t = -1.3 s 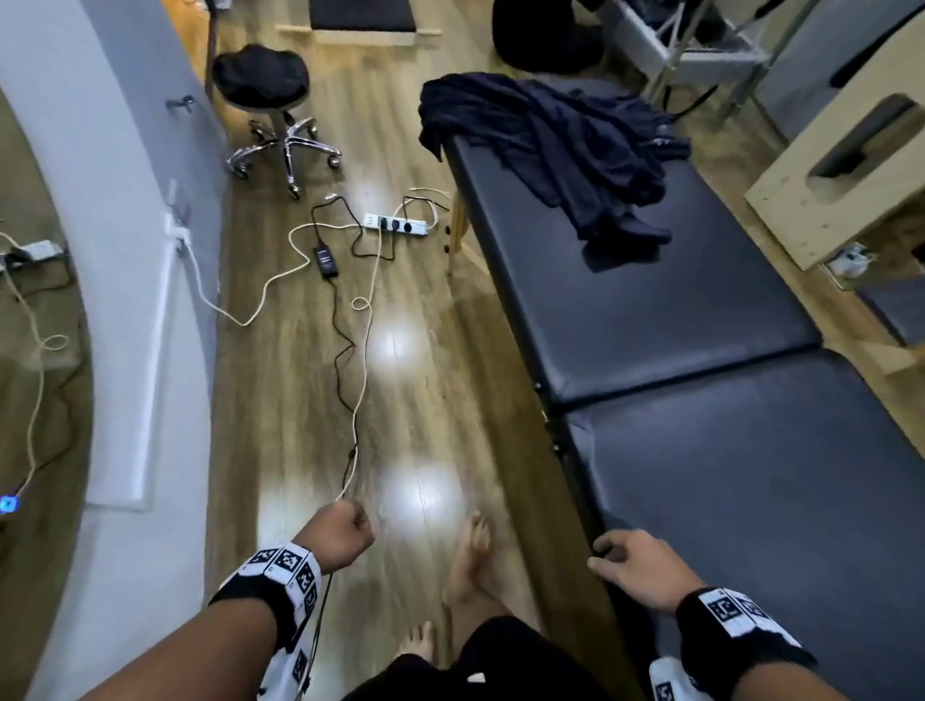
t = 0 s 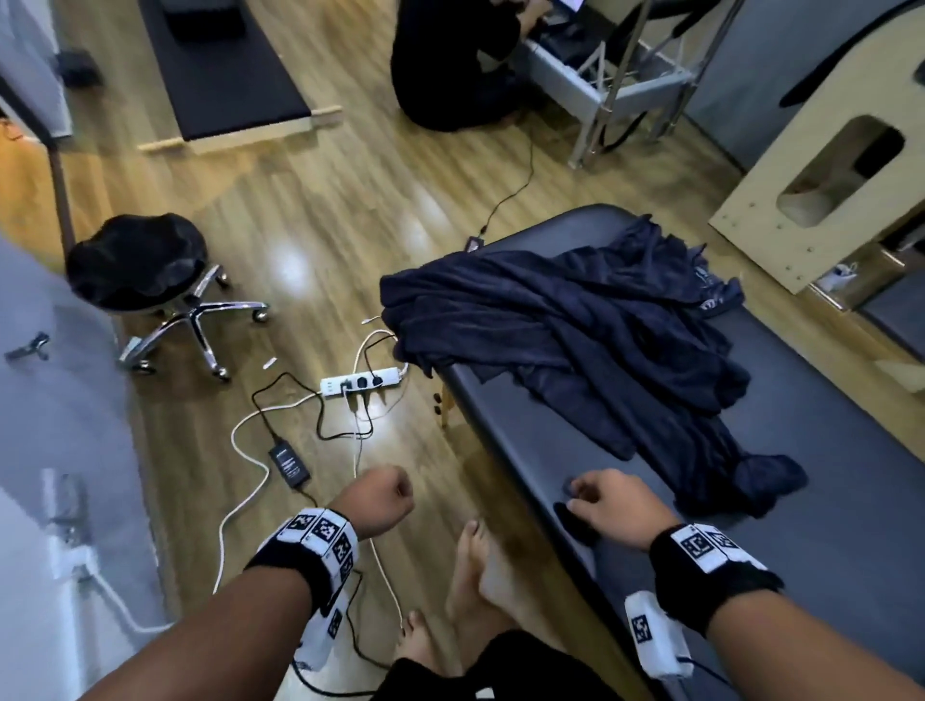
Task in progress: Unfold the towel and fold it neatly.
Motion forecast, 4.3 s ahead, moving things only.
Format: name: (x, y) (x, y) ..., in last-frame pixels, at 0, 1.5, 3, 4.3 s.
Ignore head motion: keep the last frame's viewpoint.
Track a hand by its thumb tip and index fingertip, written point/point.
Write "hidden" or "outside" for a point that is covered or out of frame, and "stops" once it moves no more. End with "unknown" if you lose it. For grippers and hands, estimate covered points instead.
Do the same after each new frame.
navy towel with white logo: hidden (627, 297) (785, 309) outside
left hand: (414, 495)/(412, 499) (616, 306)/(620, 295) (698, 237)/(699, 229) outside
right hand: (570, 499)/(574, 492) (650, 336)/(660, 307) outside outside

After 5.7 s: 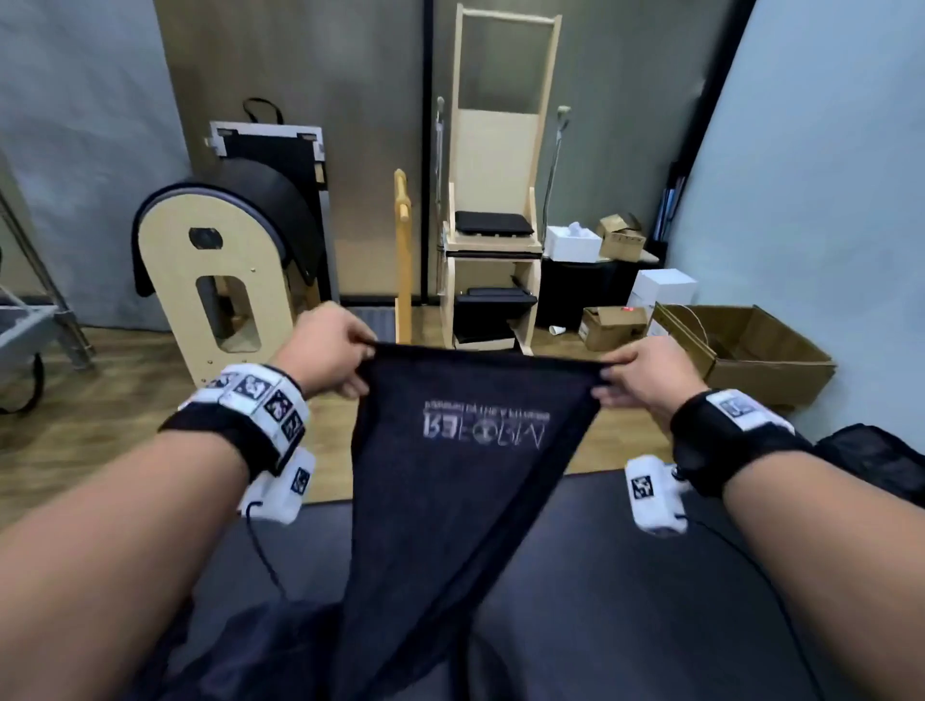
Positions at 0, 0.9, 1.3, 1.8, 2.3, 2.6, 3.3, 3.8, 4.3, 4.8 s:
navy towel with white logo: (448, 499) (679, 654) outside (683, 589) (822, 295) (734, 563) outside (619, 619) (578, 589) (579, 518)
left hand: (358, 356)/(369, 362) outside outside (541, 423)/(538, 424) (675, 201)/(683, 157) (585, 649)/(601, 624) outside (517, 521)/(520, 528) (483, 498)/(484, 497) (484, 443)/(482, 445)
right hand: (605, 383)/(597, 380) outside outside (806, 431)/(792, 428) outside (894, 607)/(880, 593) outside (697, 541)/(703, 547) (621, 495)/(619, 495) (644, 433)/(641, 435)

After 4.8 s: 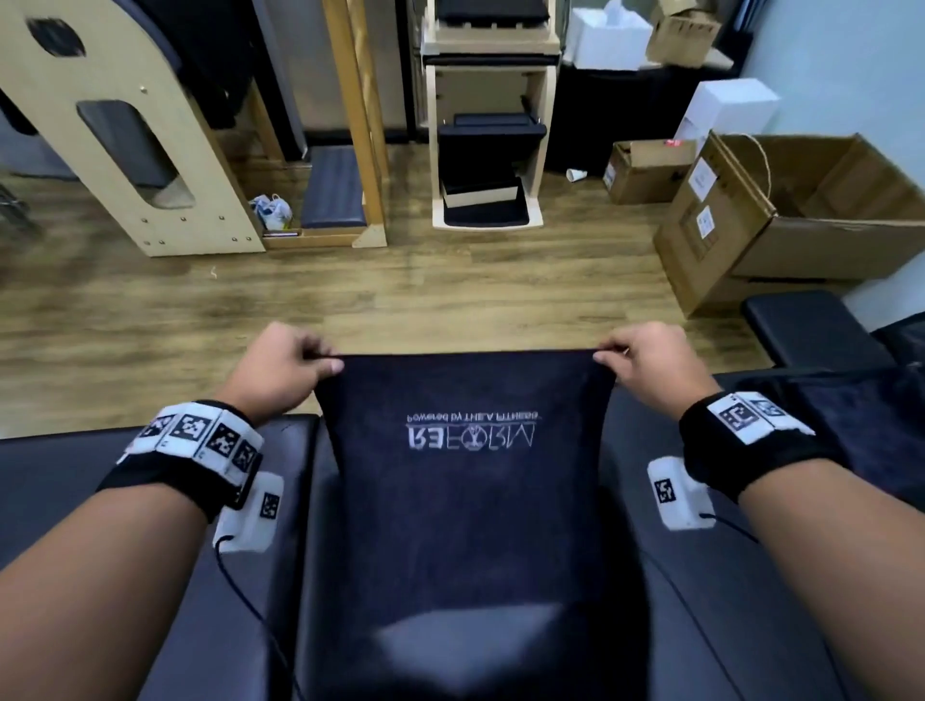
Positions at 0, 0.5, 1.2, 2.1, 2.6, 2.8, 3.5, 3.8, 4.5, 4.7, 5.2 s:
navy towel with white logo: (465, 484) (468, 429) outside (504, 672) outside outside outside (598, 662) (601, 648) (673, 640) outside
left hand: (336, 369)/(328, 373) (277, 573)/(275, 576) outside (371, 633)/(372, 610) outside outside outside (552, 598)/(550, 554) (573, 644)/(543, 639) (660, 636)/(617, 628) (920, 446)/(893, 467)
right hand: (601, 355)/(598, 355) (719, 508)/(711, 504) outside (589, 687)/(597, 663) outside outside outside (668, 623)/(668, 595) (659, 651)/(672, 654) (745, 636)/(755, 637) outside

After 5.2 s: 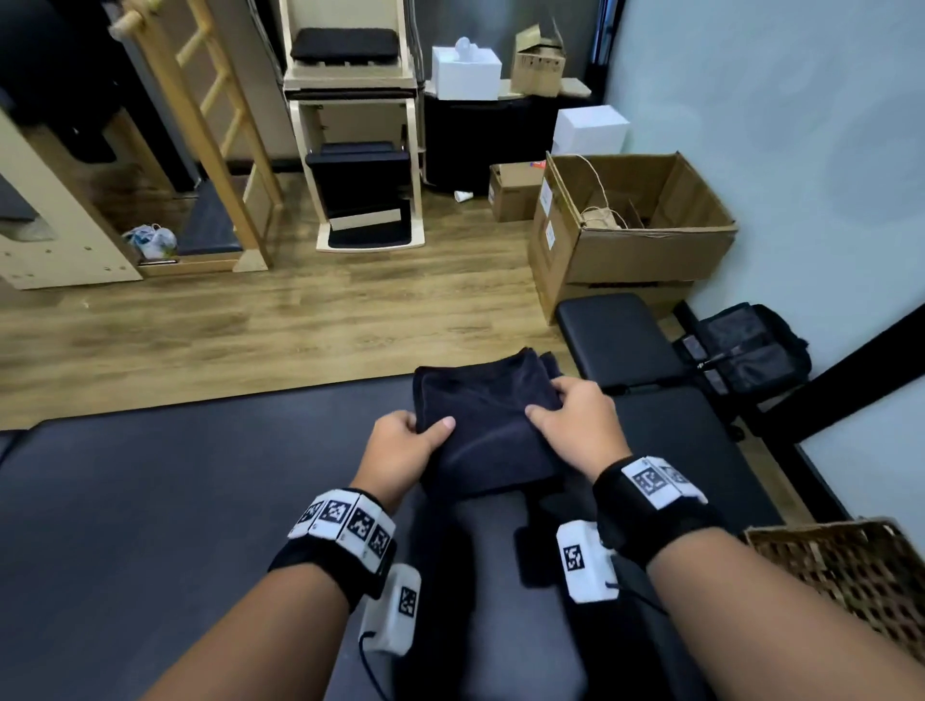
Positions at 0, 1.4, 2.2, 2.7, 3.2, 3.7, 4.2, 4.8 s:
left hand: (453, 419)/(424, 439) outside unknown
right hand: (530, 404)/(536, 396) outside outside outside outside outside outside outside

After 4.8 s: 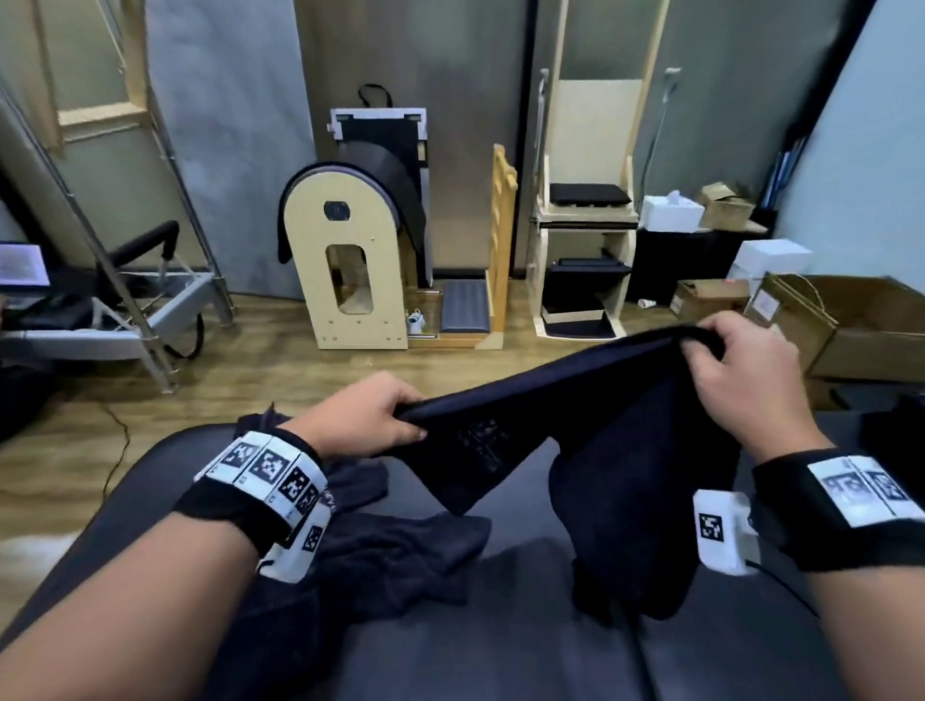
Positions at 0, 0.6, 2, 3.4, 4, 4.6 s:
navy towel with white logo: (607, 441) (712, 512) (752, 273) (826, 699) (717, 557) (680, 538)
left hand: (424, 436)/(423, 438) (681, 464)/(674, 455) (682, 91)/(674, 83) (697, 690)/outside (627, 454)/(622, 462) (623, 466)/(620, 467)
right hand: (688, 348)/(689, 348) (745, 443)/(756, 436) outside/(910, 96) outside (802, 490)/(803, 490) (729, 485)/(723, 481)

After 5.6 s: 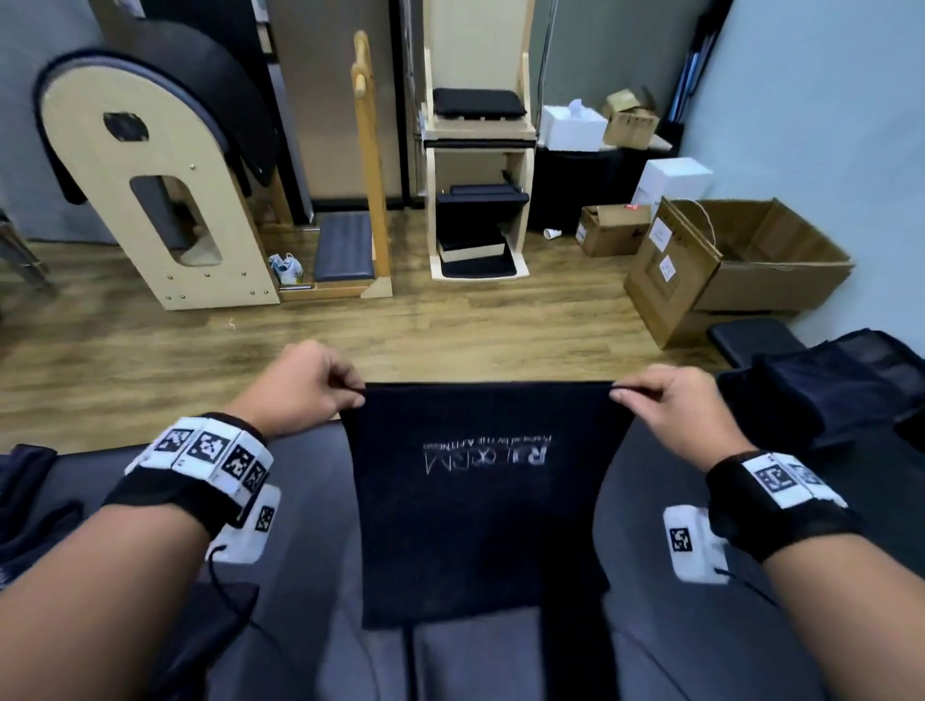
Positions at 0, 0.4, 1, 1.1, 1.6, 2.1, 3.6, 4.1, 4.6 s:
navy towel with white logo: (484, 499) (482, 452) (516, 674) (516, 665) (510, 634) (511, 657) (534, 598) (549, 599) (810, 556)
left hand: (359, 405)/(356, 403) (344, 520)/(351, 508) (387, 688)/(396, 696) (394, 644)/(404, 647) (418, 568)/(428, 554) outside (511, 575)/(470, 571) (538, 584)/(507, 580) (783, 568)/(756, 548)
right hand: (616, 396)/(614, 393) (648, 502)/(634, 488) (655, 673)/(656, 685) (649, 636)/(649, 646) (593, 624)/(600, 602) (594, 628)/(581, 611) (579, 576)/(604, 588) (590, 587)/(603, 586) (849, 553)/(842, 549)

